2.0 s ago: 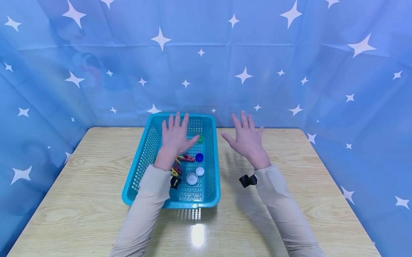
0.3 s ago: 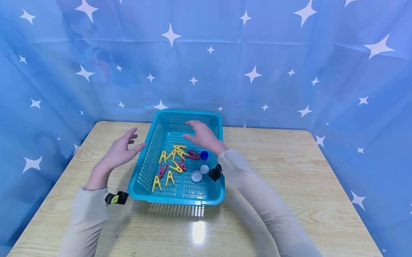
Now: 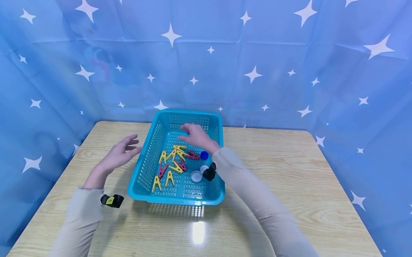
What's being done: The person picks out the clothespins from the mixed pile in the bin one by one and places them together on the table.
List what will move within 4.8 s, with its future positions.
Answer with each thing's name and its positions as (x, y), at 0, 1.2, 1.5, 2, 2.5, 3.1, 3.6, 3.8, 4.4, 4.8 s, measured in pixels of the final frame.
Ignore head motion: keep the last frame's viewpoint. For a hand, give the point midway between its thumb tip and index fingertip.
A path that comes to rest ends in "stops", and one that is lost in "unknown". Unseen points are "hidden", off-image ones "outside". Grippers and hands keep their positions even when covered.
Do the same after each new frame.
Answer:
yellow clothespin: (180, 147) (178, 148) (178, 148) (178, 148) (179, 146) (181, 137) (189, 127) (193, 125) (211, 121) (225, 121)
left hand: (144, 140) (152, 142) stops
right hand: (183, 133) (182, 146) (183, 148) (185, 148) (190, 148) (187, 139) (193, 129) (198, 126) (216, 122) (230, 123)

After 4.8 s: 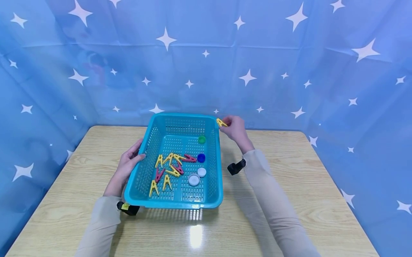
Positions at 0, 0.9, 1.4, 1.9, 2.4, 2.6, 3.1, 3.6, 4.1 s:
yellow clothespin: (221, 124) (233, 139) (234, 144) (232, 145) stops
right hand: (226, 125) (239, 141) (239, 146) (237, 146) (237, 143) (238, 138) (232, 128) (221, 121) (203, 123)

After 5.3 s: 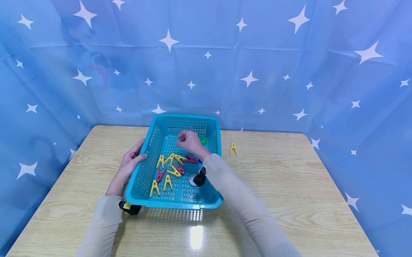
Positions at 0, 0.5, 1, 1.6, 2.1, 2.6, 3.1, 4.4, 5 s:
yellow clothespin: (180, 158) (180, 158) (178, 158) (178, 157) (178, 157) (178, 156) (176, 149) (197, 135) (218, 133)
right hand: (181, 141) (179, 150) (183, 158) (186, 159) (184, 159) (185, 158) (184, 151) (201, 137) (222, 134)

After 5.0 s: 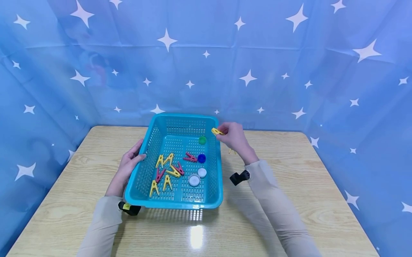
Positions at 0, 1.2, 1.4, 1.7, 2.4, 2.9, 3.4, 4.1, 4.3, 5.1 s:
yellow clothespin: (217, 132) (245, 141) (246, 143) (245, 145) (244, 145) stops
right hand: (221, 134) (249, 143) (250, 145) (250, 147) (249, 149) (251, 143) (245, 134) (224, 124) (218, 123) (190, 130)

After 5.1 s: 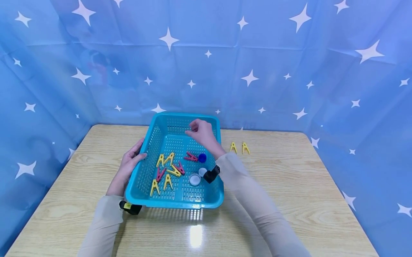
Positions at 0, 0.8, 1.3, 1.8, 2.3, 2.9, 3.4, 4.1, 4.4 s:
yellow clothespin: (170, 158) (170, 158) (170, 158) (169, 158) (171, 158) (170, 156) (170, 157) (173, 144) (176, 140)
right hand: (191, 130) (176, 151) (176, 160) (177, 160) (182, 156) (177, 161) (181, 159) (178, 145) (180, 142)

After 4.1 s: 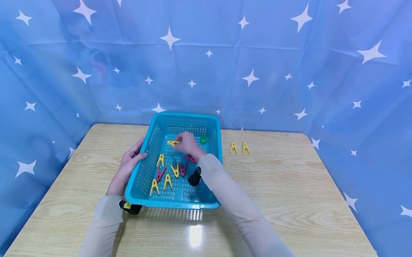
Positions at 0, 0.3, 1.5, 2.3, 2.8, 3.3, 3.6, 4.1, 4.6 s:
yellow clothespin: (173, 143) (176, 139) (210, 128) (254, 134) (259, 141) (258, 146) (257, 148) (257, 148) (255, 150)
right hand: (178, 145) (181, 142) (215, 130) (260, 136) (265, 143) (263, 148) (263, 150) (261, 151) (261, 143)

